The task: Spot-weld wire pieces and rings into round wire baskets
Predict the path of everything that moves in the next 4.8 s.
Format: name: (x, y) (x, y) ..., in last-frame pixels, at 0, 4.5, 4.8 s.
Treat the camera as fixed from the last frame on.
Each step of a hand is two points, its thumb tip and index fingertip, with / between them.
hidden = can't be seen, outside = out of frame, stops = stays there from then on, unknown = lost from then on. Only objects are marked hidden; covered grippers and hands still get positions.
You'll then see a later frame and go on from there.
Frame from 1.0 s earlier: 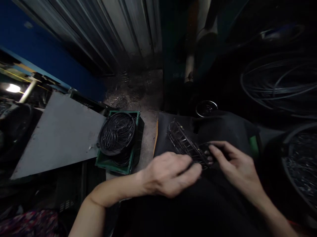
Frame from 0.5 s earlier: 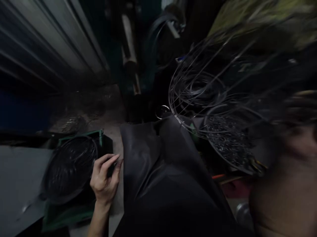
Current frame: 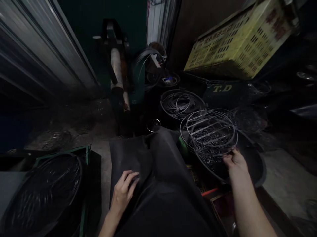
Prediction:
round wire basket frame: hidden (128, 174) (101, 171)
left hand: (136, 178)/(138, 173) (101, 196)/(102, 195) (77, 178)/(78, 177)

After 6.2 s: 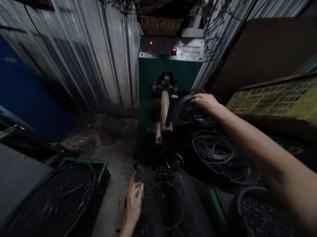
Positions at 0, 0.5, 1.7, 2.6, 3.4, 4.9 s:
round wire basket frame: (166, 203) (170, 213) (173, 211) (168, 207) (175, 200) (173, 215)
large wire ring: (191, 105) hidden (173, 211) (168, 205) (175, 198) (173, 213)
left hand: (142, 186)/(143, 187) (133, 189)/(146, 183) (136, 209)/(139, 189) (138, 208)/(139, 192) (139, 212)/(140, 193) (47, 217)/(43, 215)

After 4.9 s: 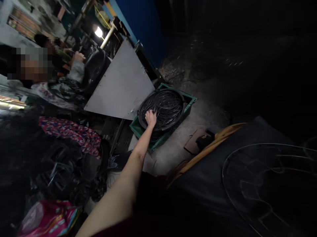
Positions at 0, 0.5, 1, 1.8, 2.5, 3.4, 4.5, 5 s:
round wire basket frame: (277, 194) (277, 194) (277, 194) (286, 195) (279, 194) (269, 185) (280, 187) (276, 188)
large wire ring: (277, 192) (277, 192) (277, 192) (283, 193) (277, 193) (267, 183) (277, 187) (274, 187)
round wire grate with parallel bars: hidden hidden (160, 105) outside outside outside outside outside
left hand: (156, 112)/(154, 110) (153, 113)/(151, 112) (144, 95)/(145, 96) (289, 172)/(294, 153) (289, 164)/(303, 151) (284, 160)/(296, 151) (278, 159)/(290, 150) (277, 163)/(284, 155)

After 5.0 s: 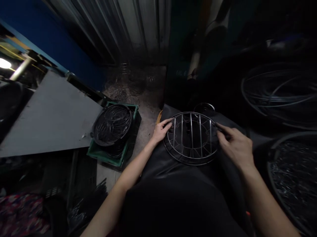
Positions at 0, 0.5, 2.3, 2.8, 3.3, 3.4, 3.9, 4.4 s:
round wire basket frame: (191, 140) (192, 136) (201, 121) (202, 124) (202, 123) (203, 122) (198, 124) (194, 124)
small bent wire piece: hidden hidden hidden hidden outside (275, 150) (233, 146) (219, 124)
left hand: (172, 123)/(174, 118) (172, 122)/(174, 118) (199, 124)/(207, 104) (193, 127)/(195, 111) (194, 130)/(200, 109) (194, 127)/(201, 110) (187, 134)/(185, 110) (187, 128)/(192, 114)
right hand: (219, 130)/(216, 123) (219, 130)/(216, 125) (216, 140)/(215, 127) (277, 166)/(293, 170) (312, 162)/(315, 162) (280, 146)/(280, 146) (234, 139)/(233, 141) unknown

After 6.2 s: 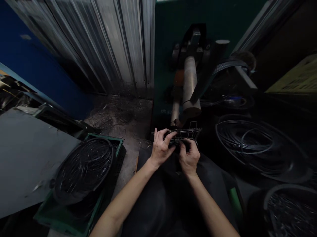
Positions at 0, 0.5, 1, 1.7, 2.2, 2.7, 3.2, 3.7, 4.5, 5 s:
round wire basket frame: (180, 137) (181, 132) (180, 133) (179, 133) (173, 134) (175, 156) (178, 154) (174, 151) (182, 137) (182, 134)
small bent wire piece: hidden hidden hidden hidden hidden outside (211, 184) (179, 150) (179, 140) (179, 136)
left hand: (173, 144)/(175, 132) (173, 140)/(174, 128) (172, 139)/(175, 128) (174, 139)/(174, 128) (160, 142)/(155, 130) (163, 162)/(163, 147) (168, 161)/(170, 146) (167, 157)/(170, 143) (171, 144)/(173, 132) (171, 141)/(173, 129)
right hand: (182, 142)/(181, 141) (181, 138)/(180, 137) (181, 138)/(179, 137) (181, 140)/(180, 138) (268, 210)/(289, 224) (303, 228)/outside (215, 188)/(209, 182) (179, 153)/(179, 153) (181, 142)/(179, 142) (181, 139)/(179, 138)

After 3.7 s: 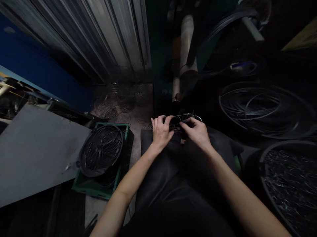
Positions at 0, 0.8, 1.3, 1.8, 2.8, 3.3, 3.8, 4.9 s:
round wire basket frame: (176, 123) (182, 109) (182, 106) (180, 106) (186, 141) (184, 131) (180, 116) (180, 108)
small bent wire piece: (181, 122) (180, 111) (180, 108) (180, 108) hidden hidden hidden hidden
small bent wire piece: hidden hidden hidden hidden hidden hidden (185, 118) (180, 111)
left hand: (171, 130)/(172, 117) (172, 118)/(174, 106) (173, 115)/(173, 103) (173, 113)/(174, 102) (181, 152)/(185, 128) (170, 135)/(175, 121) (169, 125)/(176, 109) (168, 118)/(174, 105)
right hand: (180, 123)/(181, 125) (181, 113)/(180, 113) (181, 111)/(180, 110) (181, 110)/(181, 110) unknown

